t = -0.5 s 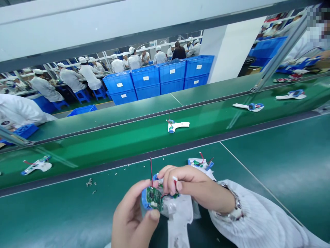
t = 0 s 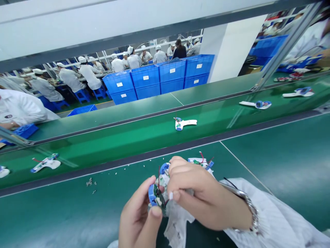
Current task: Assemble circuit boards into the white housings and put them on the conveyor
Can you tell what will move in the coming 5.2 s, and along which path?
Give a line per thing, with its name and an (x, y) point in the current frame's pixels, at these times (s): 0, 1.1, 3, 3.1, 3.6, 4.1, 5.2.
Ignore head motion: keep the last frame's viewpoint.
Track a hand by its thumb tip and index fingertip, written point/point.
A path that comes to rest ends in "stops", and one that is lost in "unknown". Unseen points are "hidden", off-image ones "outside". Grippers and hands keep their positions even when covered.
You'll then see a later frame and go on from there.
white housing with circuit board: (171, 207) (169, 201) (216, 109) stops
white housing with circuit board: (185, 123) (185, 123) (205, 133) (203, 154) (178, 195) (173, 205) (164, 200)
left hand: (161, 202)/(154, 178) (170, 199)/(166, 187) (180, 167)/(176, 169) (182, 170)/(175, 158) (178, 203)/(170, 188) (176, 208)/(170, 197) (148, 186)/(160, 192)
right hand: (172, 188)/(179, 205) (175, 200)/(187, 214) (216, 129)/(220, 133) (214, 143)/(214, 148) (182, 192)/(179, 190) (172, 193)/(178, 203) (169, 206)/(169, 218)

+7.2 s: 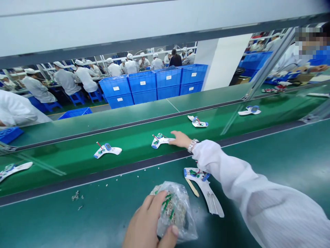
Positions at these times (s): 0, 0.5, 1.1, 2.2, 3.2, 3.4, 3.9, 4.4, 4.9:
white housing with circuit board: (162, 141) (162, 179) (173, 231) outside hidden hidden hidden hidden hidden
left hand: (170, 220)/(169, 193) (138, 179)/(149, 176) (143, 212)/(147, 197) (146, 233)/(143, 208) outside/(157, 209) outside/(159, 210) outside/(159, 216) outside/(161, 211) outside/(157, 211)
right hand: (171, 136)/(173, 133) (171, 173)/(167, 172) outside (159, 214)/(162, 240) (171, 234)/(200, 246) (171, 236)/(205, 244) (174, 243)/outside (174, 240)/outside (175, 239)/outside

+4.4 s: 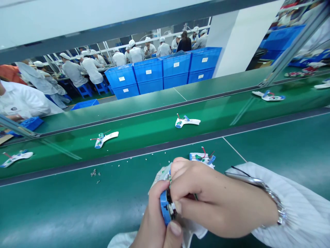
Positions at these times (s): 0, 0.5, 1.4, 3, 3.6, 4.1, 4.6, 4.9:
white housing with circuit board: (171, 209) (170, 206) (173, 180) (216, 97) stops
white housing with circuit board: (187, 122) (187, 122) (187, 122) (234, 107) (207, 119) (174, 162) (168, 192) (160, 190)
white housing with circuit board: (106, 138) (106, 138) (106, 138) (150, 128) (149, 132) (145, 145) (135, 181) (135, 181)
left hand: (176, 219)/(168, 181) (176, 210)/(165, 180) (162, 186)/(158, 171) (146, 138)/(143, 135) (149, 143)/(146, 143) unknown
right hand: (180, 198)/(203, 212) (180, 199)/(203, 209) (180, 183)/(190, 200) (220, 111)/(223, 109) (217, 125)/(218, 127) (197, 169)/(202, 180) (183, 182)/(186, 189) (159, 185)/(159, 190)

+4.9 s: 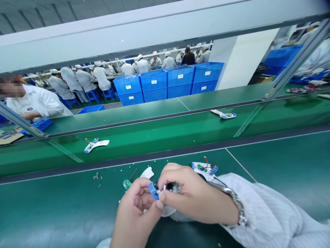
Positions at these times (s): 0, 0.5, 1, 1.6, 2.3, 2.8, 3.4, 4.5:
white housing with circuit board: (164, 193) (164, 192) (164, 198) (168, 206) (170, 210) (169, 208) (169, 214) (216, 119)
white housing with circuit board: (96, 145) (96, 145) (96, 145) (96, 145) (96, 145) (96, 145) (96, 145) (159, 137)
left hand: (165, 193)/(155, 189) (161, 192)/(149, 187) (163, 195)/(152, 186) (165, 204)/(159, 184) (167, 207)/(162, 187) (167, 208)/(162, 182) (175, 209)/(167, 188) unknown
right hand: (162, 190)/(162, 194) (174, 170)/(178, 180) (167, 184)/(164, 198) (176, 198)/(186, 217) (180, 203)/(202, 213) (178, 202)/(199, 213) (180, 206)/(197, 216) (161, 137)/(162, 134)

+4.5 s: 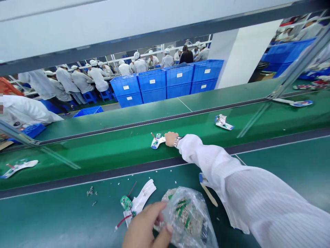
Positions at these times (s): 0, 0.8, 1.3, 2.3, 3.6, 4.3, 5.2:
white housing with circuit board: (137, 203) (137, 203) (137, 203) (137, 203) (137, 203) (137, 203) outside
white housing with circuit board: (159, 141) outside outside outside hidden (177, 213) (197, 132)
right hand: (162, 143)/(163, 139) outside outside (182, 233)/outside outside (181, 173)/(187, 183) (161, 220)/(154, 227)

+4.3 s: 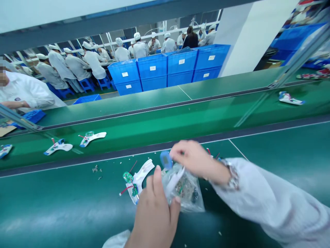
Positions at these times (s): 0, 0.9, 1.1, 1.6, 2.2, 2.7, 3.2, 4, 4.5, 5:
white housing with circuit board: (138, 181) (148, 216) (166, 223) (165, 226) (167, 206) (163, 204) (176, 210) (180, 226) (183, 224) (176, 195)
white housing with circuit board: (171, 172) (193, 111) stops
left hand: (170, 196)/(161, 171) (122, 192)/(131, 182) (134, 208)/(144, 187) (172, 238)/(156, 208) (146, 197)/(147, 192) (151, 191)/(154, 192) (163, 198)/(162, 189) (174, 222)/(173, 193) unknown
right hand: (177, 150)/(182, 158) (158, 187)/(152, 192) (169, 214)/(165, 216) (162, 222)/(164, 227) (183, 191)/(171, 179) (169, 193)/(164, 205) (189, 188)/(186, 200) (187, 209)/(194, 232) (189, 211)/(207, 232) (185, 190)/(192, 212)

